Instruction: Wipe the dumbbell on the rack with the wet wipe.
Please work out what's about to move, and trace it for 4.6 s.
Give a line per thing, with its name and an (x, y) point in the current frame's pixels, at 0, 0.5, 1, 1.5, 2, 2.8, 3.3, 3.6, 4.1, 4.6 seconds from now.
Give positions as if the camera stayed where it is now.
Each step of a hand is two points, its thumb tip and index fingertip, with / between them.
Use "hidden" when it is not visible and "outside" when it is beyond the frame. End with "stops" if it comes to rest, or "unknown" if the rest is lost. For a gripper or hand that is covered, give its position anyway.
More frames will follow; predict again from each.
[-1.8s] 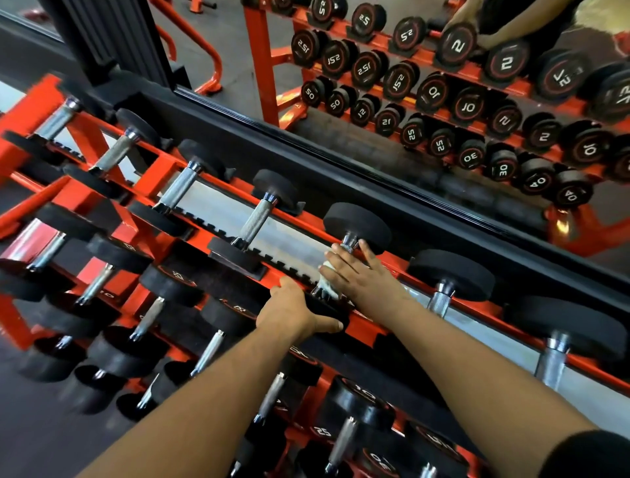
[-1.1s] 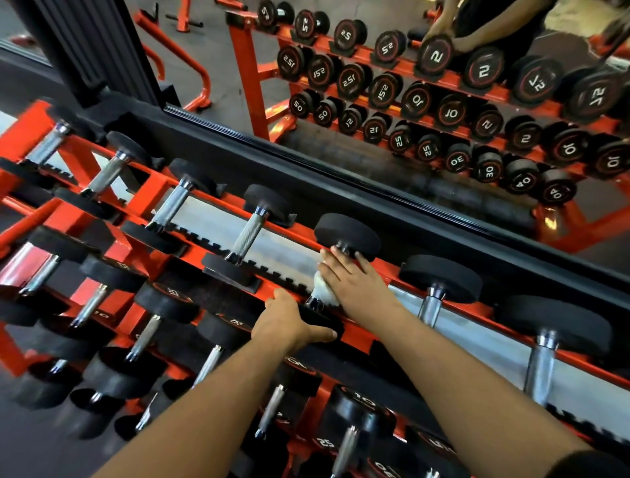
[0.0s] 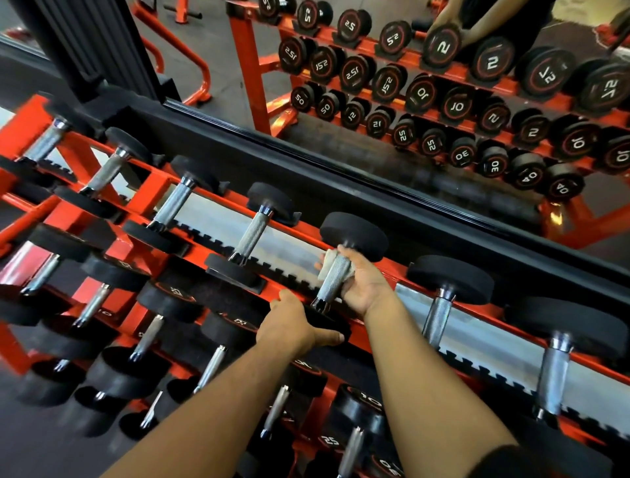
white wet wipe: (331, 265) (330, 261) (333, 262) (332, 266) (342, 278) (344, 293) (322, 302) (364, 307) (430, 451) outside
left hand: (344, 339)/(291, 304) (342, 339)/(291, 303) (343, 339)/(293, 304) (343, 338)/(292, 303) (341, 338)/(292, 302) (343, 339)/(291, 302) (341, 339)/(293, 301) (349, 343)/(296, 310) (421, 452)/(424, 433) outside
right hand: (335, 253)/(327, 257) (324, 242)/(325, 253) (327, 247)/(325, 258) (329, 251)/(326, 261) (328, 262)/(327, 267) (333, 296)/(328, 300) (349, 309)/(323, 301) (380, 323)/(372, 312) outside/(429, 447) outside

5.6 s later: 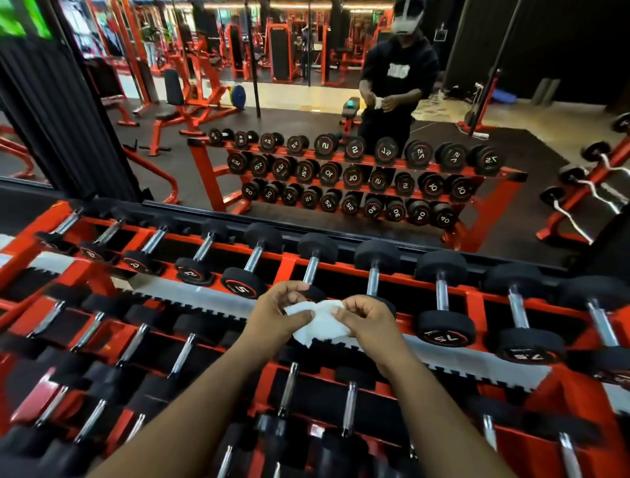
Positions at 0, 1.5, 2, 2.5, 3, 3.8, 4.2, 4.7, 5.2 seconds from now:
white wet wipe: (321, 322) (313, 263) hidden hidden hidden (310, 279) (327, 270) (313, 267) (311, 268)
left hand: (311, 314)/(308, 290) (325, 287)/(291, 292) (320, 295)/(287, 292) stops
right hand: (333, 307)/(338, 316) (325, 270)/(310, 257) (309, 289)/(300, 287) (309, 287)/(302, 288) (312, 286)/(301, 286) (316, 271)/(306, 261) (321, 275)/(316, 272) (303, 254)/(310, 264) (302, 255)/(303, 263)

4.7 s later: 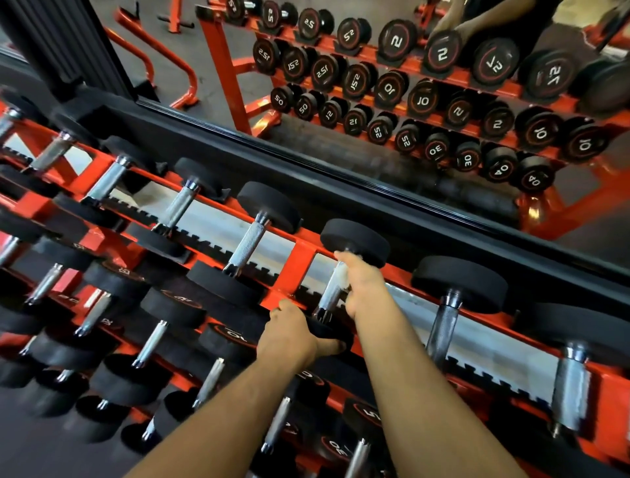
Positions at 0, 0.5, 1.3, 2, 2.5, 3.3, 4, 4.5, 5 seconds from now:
white wet wipe: (342, 275) (339, 278) (341, 286) (337, 280) (334, 280) (341, 310) (375, 329) (430, 356) (424, 353)
left hand: (345, 346)/(291, 312) (345, 346)/(292, 313) (344, 346)/(291, 312) (343, 344)/(290, 311) (344, 346)/(291, 313) (347, 349)/(293, 314) (352, 349)/(292, 316) (485, 419)/(396, 369) (476, 413)/(394, 360)
right hand: (328, 252)/(337, 265) (327, 254)/(326, 265) (338, 269)/(335, 272) (323, 257)/(322, 265) (324, 257)/(324, 265) (343, 313)/(339, 322) (396, 327)/(354, 318) (464, 378)/(423, 355) (465, 380)/(429, 358)

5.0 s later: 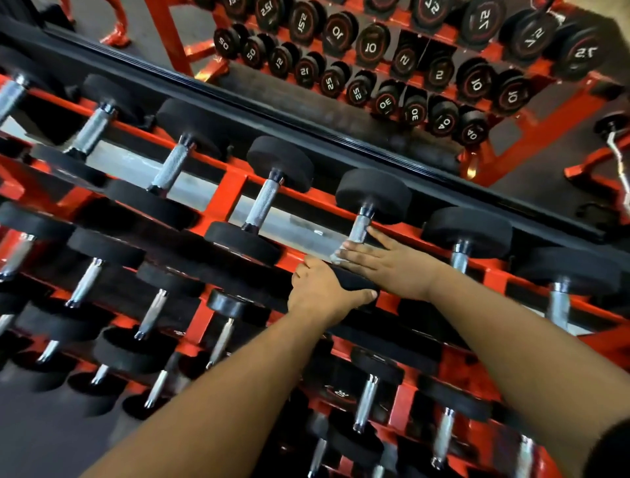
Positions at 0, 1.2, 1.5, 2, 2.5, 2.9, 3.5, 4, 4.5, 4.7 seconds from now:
white wet wipe: (341, 256) hidden hidden (348, 256) (352, 241) (369, 236) (357, 230) (352, 236) (354, 234) (349, 237)
left hand: (375, 293)/(314, 263) (381, 284)/(317, 269) (381, 286)/(318, 270) (382, 285)/(315, 267) (385, 286)/(315, 265) (386, 296)/(308, 250) (382, 292)/(317, 255) stops
right hand: (372, 275)/(344, 261) (370, 271)/(340, 256) (348, 264)/(335, 259) (365, 266)/(342, 235) (370, 272)/(351, 223) (361, 236)/(358, 229) (342, 209)/(342, 219) (336, 214)/(338, 226) (338, 217)/(344, 225) (337, 221)/(342, 231)

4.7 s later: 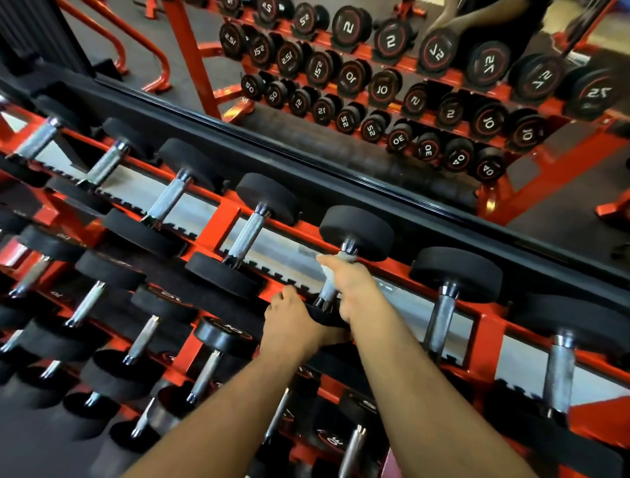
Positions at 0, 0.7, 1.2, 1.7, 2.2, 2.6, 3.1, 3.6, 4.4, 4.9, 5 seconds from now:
white wet wipe: (330, 273) (335, 277) (349, 269) (331, 299) hidden hidden hidden hidden outside outside outside
left hand: (352, 332)/(294, 292) (353, 335)/(297, 294) (354, 335)/(297, 292) (353, 336)/(297, 296) (356, 337)/(299, 297) (353, 336)/(298, 295) (353, 334)/(297, 294) (353, 333)/(296, 293) outside outside outside
right hand: (317, 256)/(325, 266) (315, 260)/(319, 265) (338, 271)/(333, 271) (340, 300)/(315, 283) (324, 302)/(330, 308) (318, 302)/(325, 308) (335, 296)/(331, 299) (344, 282)/(317, 276) outside/(414, 441) outside outside

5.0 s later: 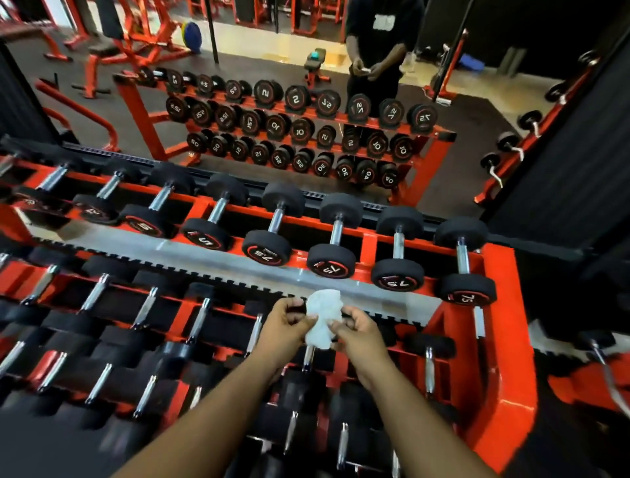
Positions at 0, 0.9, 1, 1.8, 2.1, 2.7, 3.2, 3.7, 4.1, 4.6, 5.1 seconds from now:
white wet wipe: (323, 317) (465, 367) (464, 367) (489, 361) (521, 347) (497, 308) (449, 288) (434, 257) (394, 228) (336, 233) (334, 234)
left hand: (314, 319)/(303, 307) (455, 358)/(454, 361) (449, 349)/(454, 361) (500, 347)/(488, 362) (538, 341)/(503, 345) (493, 333)/(486, 302) (445, 290)/(441, 284) (435, 263)/(423, 258) (385, 238)/(379, 236) (356, 262)/(312, 243) (354, 264)/(312, 245)
right hand: (329, 322)/(332, 309) (473, 356)/(471, 353) (475, 355)/(472, 357) (490, 326)/(487, 328) (526, 301)/(523, 304) (502, 302)/(503, 283) (453, 276)/(458, 273) (435, 251)/(429, 251) (397, 225)/(390, 225) (349, 247)/(328, 243) (344, 256)/(329, 249)

